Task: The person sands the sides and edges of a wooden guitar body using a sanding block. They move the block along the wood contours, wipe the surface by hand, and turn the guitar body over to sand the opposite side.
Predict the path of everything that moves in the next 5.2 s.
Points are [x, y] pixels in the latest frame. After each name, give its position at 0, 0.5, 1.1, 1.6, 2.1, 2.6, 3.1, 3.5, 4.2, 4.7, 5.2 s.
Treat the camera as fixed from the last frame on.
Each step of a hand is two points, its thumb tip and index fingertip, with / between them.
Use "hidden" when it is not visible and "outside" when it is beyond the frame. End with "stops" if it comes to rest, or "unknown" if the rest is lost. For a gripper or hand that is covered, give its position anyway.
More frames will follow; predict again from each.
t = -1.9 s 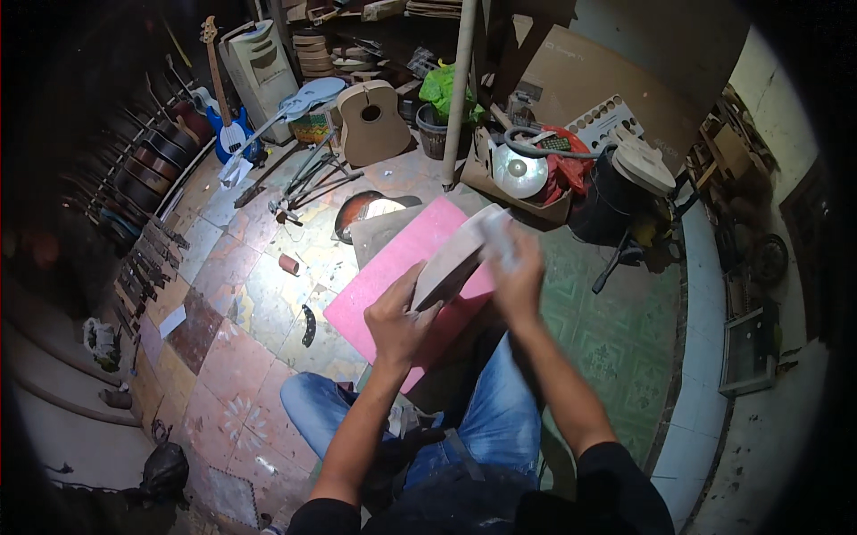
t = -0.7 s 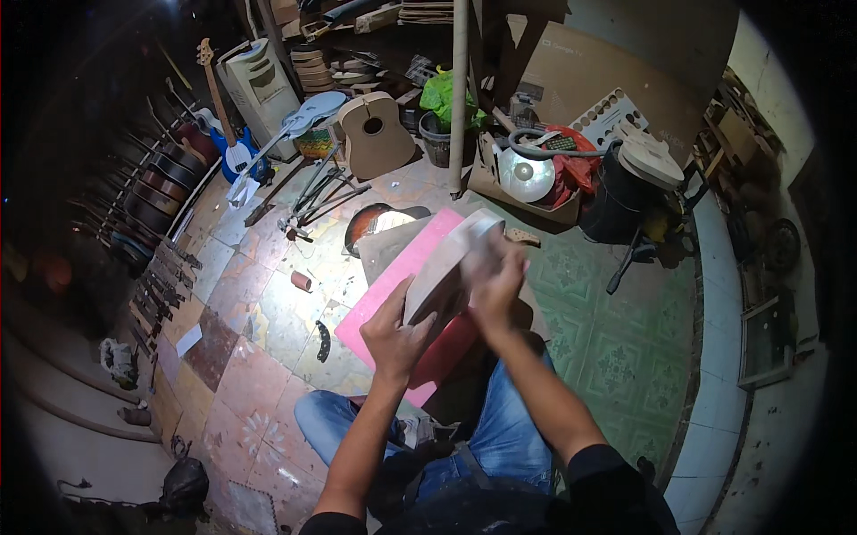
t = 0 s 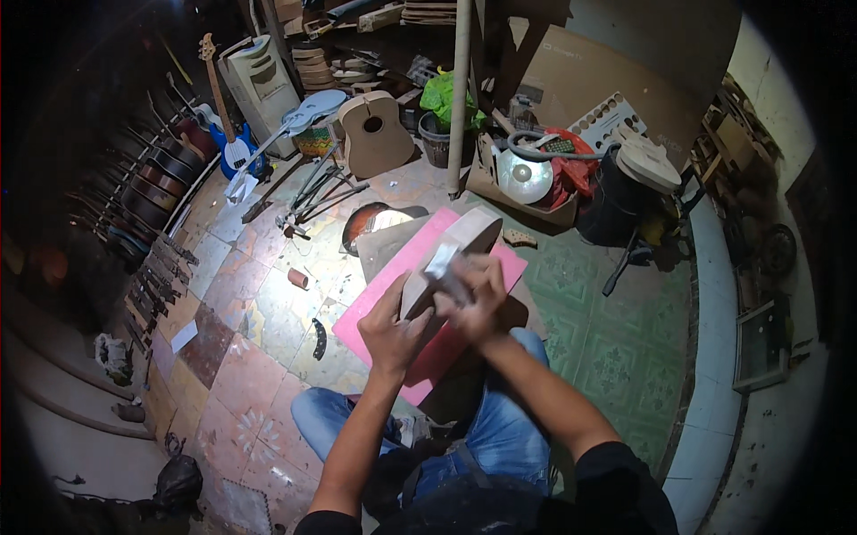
unfinished solid wood guitar body: [449, 267] [451, 268] [459, 267] [457, 276] [458, 278] [475, 280] [466, 295] [476, 288] [465, 291] [457, 278] [458, 269]
sanding block: [447, 273] [504, 235] [510, 230] [494, 256] [473, 285] [535, 241] [493, 292] [532, 253] [512, 270] [505, 254] [444, 284]
left hand: [429, 307]/[406, 272] [434, 307]/[412, 270] [443, 309]/[420, 274] [446, 316]/[425, 280] [445, 322]/[426, 285] [450, 323]/[436, 290] [446, 329]/[434, 300] [450, 323]/[437, 297] [444, 326]/[432, 295] [428, 318]/[415, 279] [429, 313]/[412, 277]
right hand: [457, 270]/[472, 245] [477, 250]/[499, 228] [487, 251]/[501, 222] [494, 269]/[504, 237] [475, 302]/[482, 260] [511, 273]/[522, 241] [499, 299]/[509, 266] [508, 286]/[525, 250] [489, 296]/[509, 268] [478, 277]/[497, 252] [468, 279]/[480, 250]

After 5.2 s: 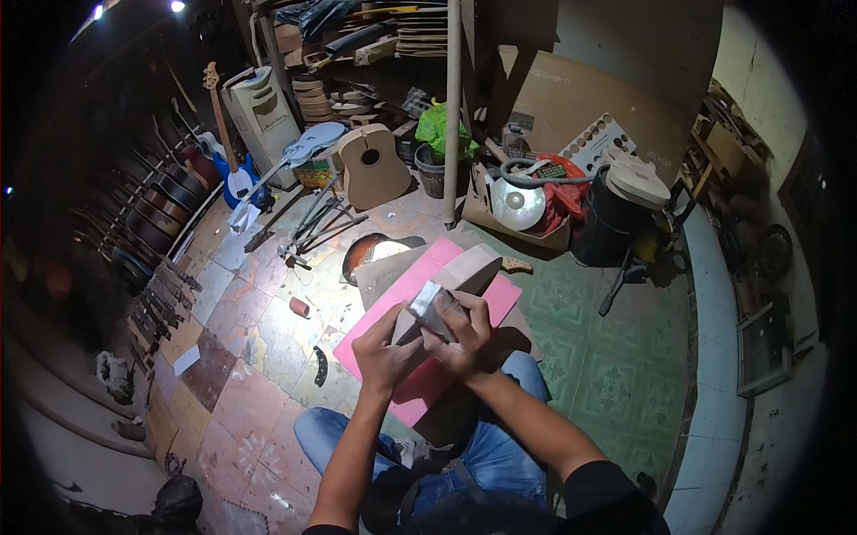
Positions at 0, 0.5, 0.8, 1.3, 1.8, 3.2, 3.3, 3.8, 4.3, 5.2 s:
unfinished solid wood guitar body: [446, 294] [445, 299] [447, 303] [434, 299] [436, 293] [466, 285] [466, 287] [495, 290] [480, 295] [471, 290]
sanding block: [433, 309] [504, 260] [522, 252] [492, 246] [486, 247] [525, 236] [525, 236] [552, 252] [506, 278] [485, 278]
left hand: [420, 337]/[403, 303] [422, 333]/[404, 299] [423, 336]/[406, 302] [407, 287]/[383, 280] [422, 280]/[387, 272] [429, 308]/[415, 278] [427, 312]/[414, 281] [468, 322]/[457, 292] [466, 321]/[451, 293] [450, 322]/[438, 287]
right hand: [455, 303]/[466, 276] [480, 276]/[496, 254] [504, 265]/[514, 248] [487, 260]/[496, 240] [481, 261]/[493, 239] [519, 248]/[529, 224] [521, 249]/[530, 223] [536, 273]/[544, 247] [513, 285]/[523, 253] [494, 287]/[503, 254]

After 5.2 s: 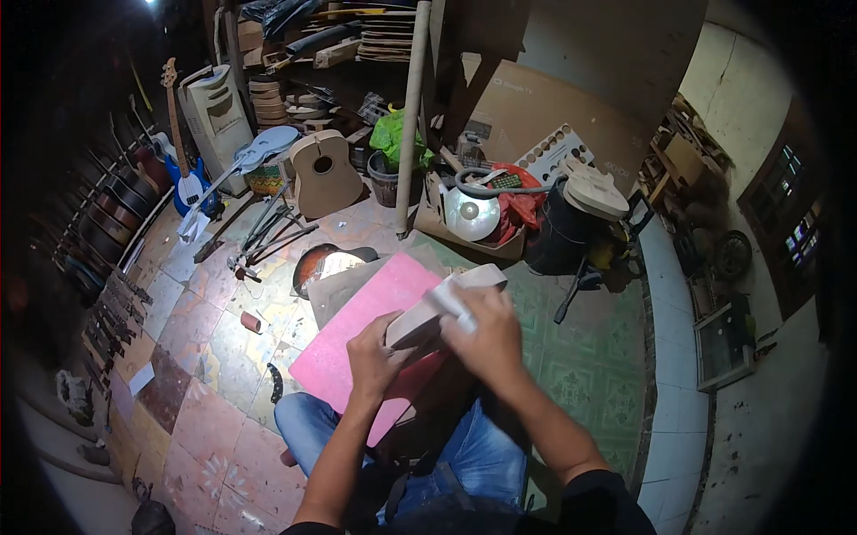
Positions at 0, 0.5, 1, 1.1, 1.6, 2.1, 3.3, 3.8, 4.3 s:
sanding block: [450, 304] [509, 276] [441, 317] [484, 290] [441, 305] [505, 277] [501, 281] [438, 320] [483, 283]
right hand: [460, 313]/[469, 278] [489, 296]/[503, 274] [447, 322]/[466, 291] [477, 300]/[496, 277] [444, 305]/[470, 280] [474, 283]/[498, 275] [487, 294]/[499, 270] [449, 324]/[460, 290] [462, 304]/[473, 274]

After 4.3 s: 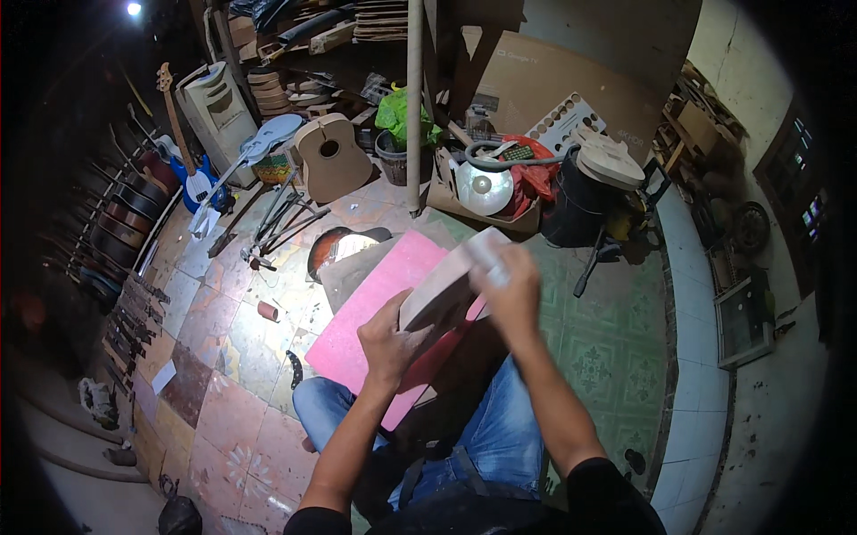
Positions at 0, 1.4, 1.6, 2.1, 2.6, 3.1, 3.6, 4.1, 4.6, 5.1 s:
unfinished solid wood guitar body: [445, 288] [440, 289] [435, 291] [435, 294] [428, 289] [429, 288] [433, 292] [390, 334] [363, 349] [352, 356]
sanding block: [486, 259] [458, 285] [445, 295] [493, 246] [450, 270] [470, 255] [519, 240] [500, 292] [460, 338] [425, 351]
left hand: [426, 320]/[406, 291] [419, 326]/[401, 294] [416, 323]/[396, 292] [412, 316]/[392, 286] [407, 313]/[385, 284] [414, 315]/[394, 287] [408, 298]/[387, 280] [323, 332]/[308, 315] [291, 347]/[262, 321] [373, 353]/[334, 323]
right hand: [465, 283]/[475, 251] [464, 295]/[473, 261] [450, 307]/[457, 272] [461, 265]/[482, 243] [449, 271]/[475, 251] [461, 271]/[476, 244] [523, 230]/[515, 218] [517, 300]/[487, 258] [470, 376]/[462, 305] [427, 391]/[440, 322]

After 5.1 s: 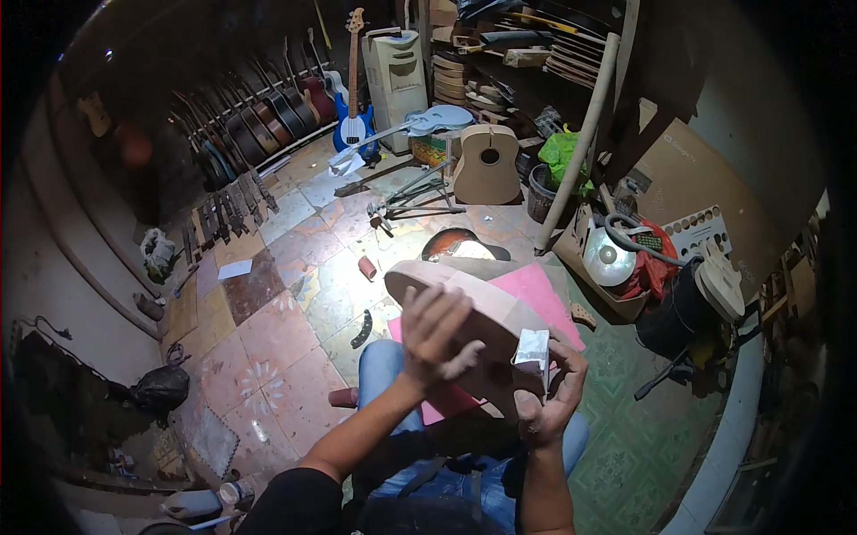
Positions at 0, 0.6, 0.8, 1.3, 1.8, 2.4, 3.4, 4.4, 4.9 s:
unfinished solid wood guitar body: [469, 334] [469, 336] [469, 334] [466, 337] [496, 343] [515, 353] [547, 321] [491, 357] [486, 350]
sanding block: [532, 361] [519, 370] [521, 371] [527, 376] [607, 377] [622, 391] [634, 367] [556, 333] [565, 323]
left hand: [482, 343]/[466, 300] [474, 352]/[454, 306] [435, 317]/[408, 281] [413, 309]/[395, 278] [410, 299]/[419, 289] [437, 328]/[436, 314] [509, 322]/[496, 284] [500, 357]/[488, 329] [508, 353]/[500, 326]
right hand: [515, 395]/[553, 345] [498, 414]/[545, 354] [497, 414]/[544, 353] [508, 426]/[554, 357] [594, 411]/[621, 356] [620, 411]/[639, 363] [643, 373]/[640, 347] [553, 333]/[570, 322] [548, 328]/[564, 319]

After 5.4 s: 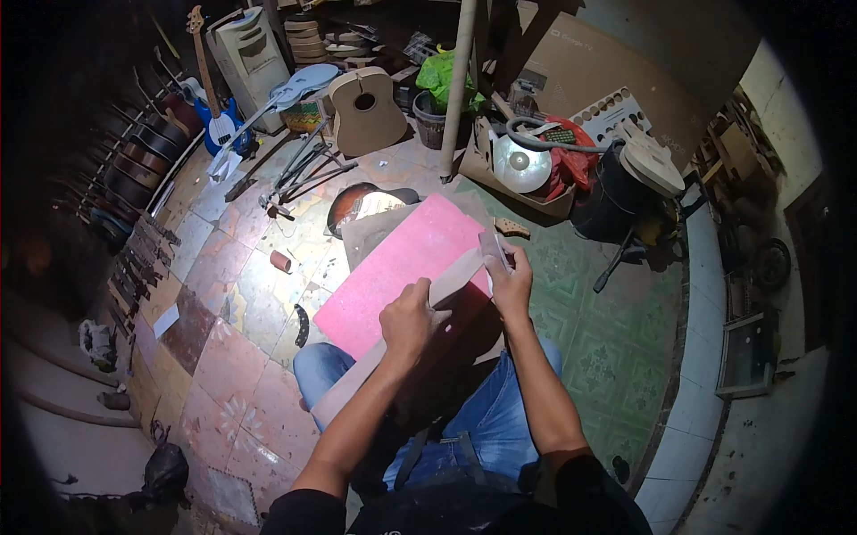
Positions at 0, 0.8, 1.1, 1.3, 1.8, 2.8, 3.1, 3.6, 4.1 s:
unfinished solid wood guitar body: [412, 317] [404, 322] [406, 320] [398, 322] [395, 326] [398, 321] [398, 321] [386, 326] [398, 323]
sanding block: [495, 253] [490, 258] [490, 256] [457, 275] [441, 295] [477, 259] [474, 262] [449, 276] [483, 257]
right hand: [470, 275]/[488, 255] [470, 266]/[484, 247] [469, 271]/[486, 252] [455, 285]/[471, 264] [448, 298]/[463, 273] [464, 257]/[484, 248] [455, 263]/[481, 252] [456, 276]/[478, 263] [479, 250]/[486, 250]

